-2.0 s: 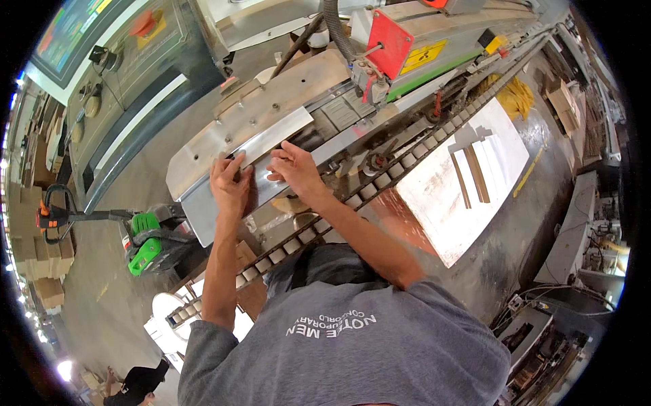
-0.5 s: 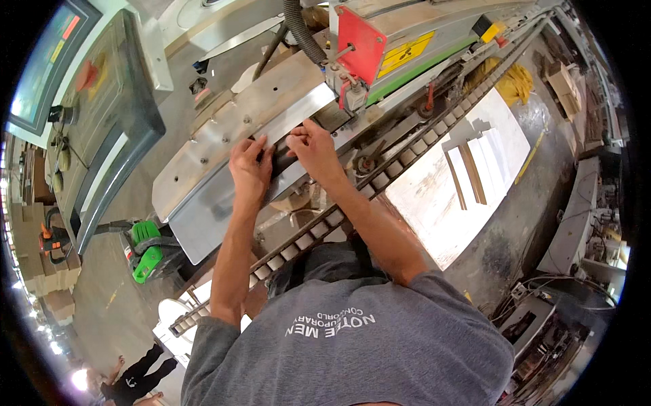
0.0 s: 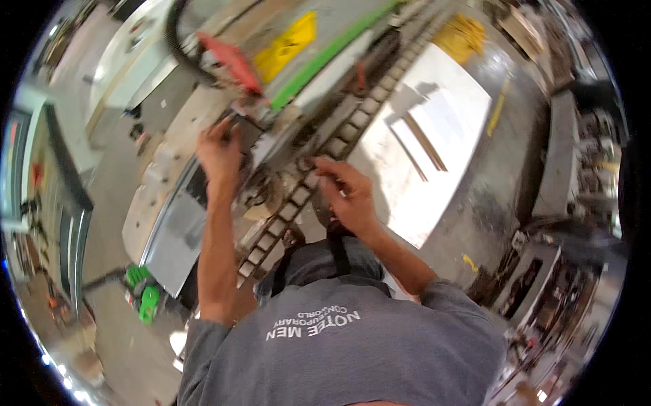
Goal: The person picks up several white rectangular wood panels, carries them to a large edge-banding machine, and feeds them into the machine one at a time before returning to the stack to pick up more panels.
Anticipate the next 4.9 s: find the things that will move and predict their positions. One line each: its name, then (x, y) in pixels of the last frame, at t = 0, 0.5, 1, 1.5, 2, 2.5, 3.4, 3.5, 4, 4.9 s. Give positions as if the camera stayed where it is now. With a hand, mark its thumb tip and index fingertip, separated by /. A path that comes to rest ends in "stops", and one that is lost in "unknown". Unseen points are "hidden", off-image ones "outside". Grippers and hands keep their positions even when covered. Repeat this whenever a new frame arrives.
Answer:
white rectangular wood panel: (411, 150) (408, 140) (405, 145) (288, 195) (186, 194) (184, 188) (207, 149) (215, 139) (230, 118) hidden
white rectangular wood panel: hidden hidden hidden (409, 151) (409, 151) (409, 151) (409, 151) (409, 151) (409, 151) (324, 185)
left hand: (236, 130)/(229, 122) (236, 186)/(232, 180) (250, 199)/(247, 191) (278, 234)/(270, 209) (186, 215)/(169, 205) (183, 216)/(172, 208) (202, 184)/(193, 176) (209, 174)/(199, 168) (235, 126)/(224, 120) (304, 230)/(295, 210)
right hand: (326, 179)/(322, 161) (401, 161)/(417, 142) (402, 160)/(414, 147) (284, 197)/(290, 186) (203, 211)/(212, 182) (196, 208)/(207, 178) (213, 172)/(221, 167) (218, 159)/(227, 155) (313, 167)/(313, 148) (325, 187)/(326, 181)

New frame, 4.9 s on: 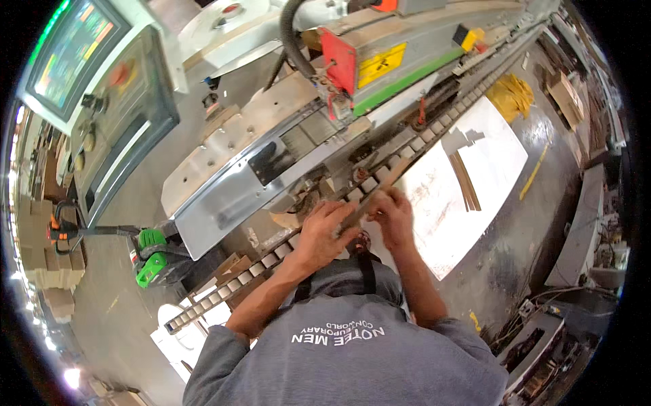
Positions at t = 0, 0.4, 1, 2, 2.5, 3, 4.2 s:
white rectangular wood panel: (374, 193) (266, 172) (249, 158) (264, 146) (302, 121) hidden hidden
white rectangular wood panel: (474, 179) (474, 179) (474, 179) (474, 179) (474, 179) (476, 175) (255, 156)
left hand: (351, 225)/(348, 204) (248, 186)/(249, 178) (234, 187)/(227, 175) (246, 175)/(239, 164) (293, 139)/(289, 135) (304, 137)/(302, 126) (241, 184)/(237, 174)
right hand: (377, 193)/(377, 190) (273, 190)/(279, 172) (251, 178)/(258, 169) (265, 170)/(274, 155) (309, 140)/(313, 129) (457, 179)/(469, 166) (266, 176)/(275, 161)

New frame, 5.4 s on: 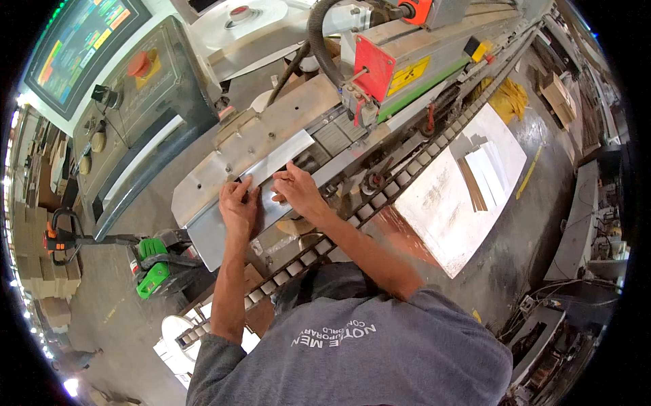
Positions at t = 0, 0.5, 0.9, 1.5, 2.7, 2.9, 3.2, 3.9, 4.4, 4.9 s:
white rectangular wood panel: (276, 159) (291, 146) (317, 128) hidden hidden hidden hidden hidden hidden hidden
white rectangular wood panel: (480, 180) (480, 180) (480, 180) (478, 170) (287, 176) (280, 163) (273, 161) (278, 158) (310, 134) (327, 120)
left hand: (255, 190)/(249, 179) (267, 179)/(262, 168) (302, 152)/(298, 142) (323, 144)/(320, 134) (276, 207)/(264, 181) (267, 194)/(258, 174) (255, 193)/(249, 180) (257, 188)/(252, 178) (285, 164)/(282, 155) (326, 131)/(324, 122)
right hand: (277, 179)/(282, 170) (289, 167)/(294, 167) (323, 139)/(327, 140) (472, 179)/(488, 166) (299, 199)/(300, 184) (284, 186)/(291, 167) (279, 179)/(282, 169) (280, 177)/(285, 178) (309, 150)/(316, 154) (349, 205)/(346, 186)

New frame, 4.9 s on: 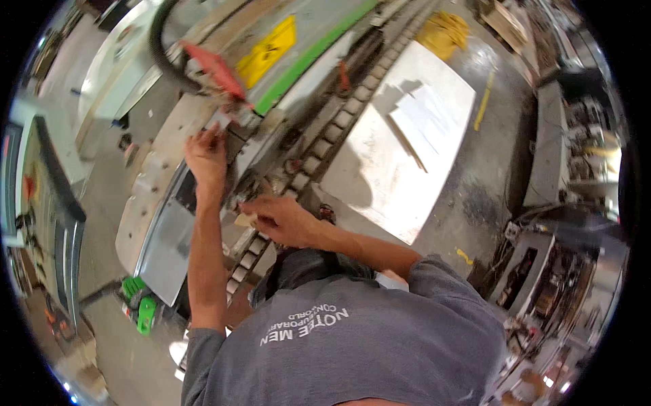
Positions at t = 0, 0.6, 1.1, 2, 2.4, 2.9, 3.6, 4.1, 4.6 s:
white rectangular wood panel: (413, 137) (412, 134) (231, 198) (182, 182) (179, 181) (189, 169) (220, 123) hidden hidden
white rectangular wood panel: hidden hidden (414, 140) (414, 140) (414, 140) (414, 140) (414, 140) (411, 127) (402, 151)
left hand: (222, 135)/(218, 126) (227, 179)/(220, 169) (240, 236)/(215, 211) (178, 216)/(171, 208) (177, 216)/(171, 208) (183, 203)/(177, 196) (225, 131)/(222, 125) (221, 179)/(218, 171) (247, 212)/(234, 194)
right hand: (260, 212)/(252, 193) (420, 147)/(422, 136) (246, 203)/(243, 198) (187, 205)/(191, 194) (187, 205)/(195, 204) (194, 190)/(203, 190) (253, 181)/(246, 156) (410, 147)/(421, 128) (393, 169)/(394, 164)

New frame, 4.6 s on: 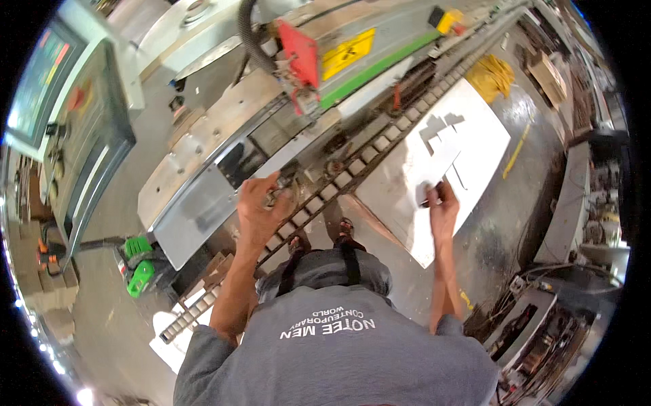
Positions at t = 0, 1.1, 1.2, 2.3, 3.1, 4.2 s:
white rectangular wood panel: (437, 173) (226, 156) (226, 156) (256, 124) hidden hidden
white rectangular wood panel: hidden (444, 166) (444, 166) (444, 166) (446, 153) (231, 165)
left hand: (286, 195)/(278, 175) (212, 188)/(205, 175) (212, 188)/(205, 175) (239, 158)/(234, 147) (269, 152)/(267, 142) (225, 192)/(214, 175)
right hand: (426, 188)/(427, 185) (230, 176)/(240, 158) (230, 176)/(240, 159) (255, 141)/(260, 144) (435, 172)/(448, 154) (240, 181)/(249, 163)

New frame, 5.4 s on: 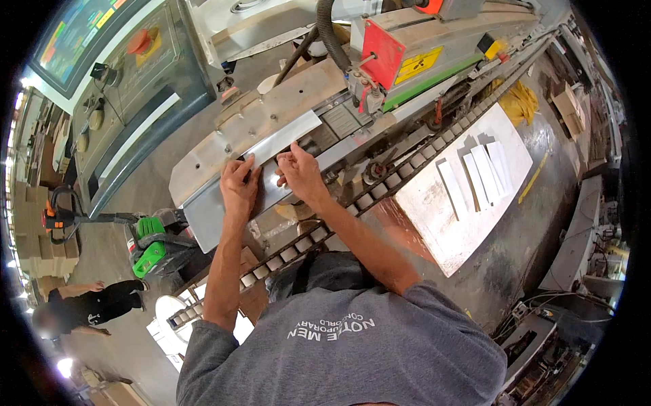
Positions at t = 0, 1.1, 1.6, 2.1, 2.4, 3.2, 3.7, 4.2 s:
white rectangular wood panel: (453, 189) (451, 184) (371, 175) (283, 142) (283, 138) (288, 133) (318, 114) (343, 102)
left hand: (257, 170)/(252, 157) (328, 130)/(323, 120) (348, 215)/(349, 190) (266, 168)/(258, 151) (260, 169)/(255, 156) (263, 167)/(257, 155) (292, 145)/(289, 134) (327, 116)/(322, 106)
right hand: (283, 156)/(283, 158) (441, 190)/(455, 177) (374, 175)/(369, 174) (286, 163)/(293, 148) (281, 159)/(285, 153) (283, 157)/(287, 158) (313, 132)/(320, 136) (398, 175)/(405, 156)

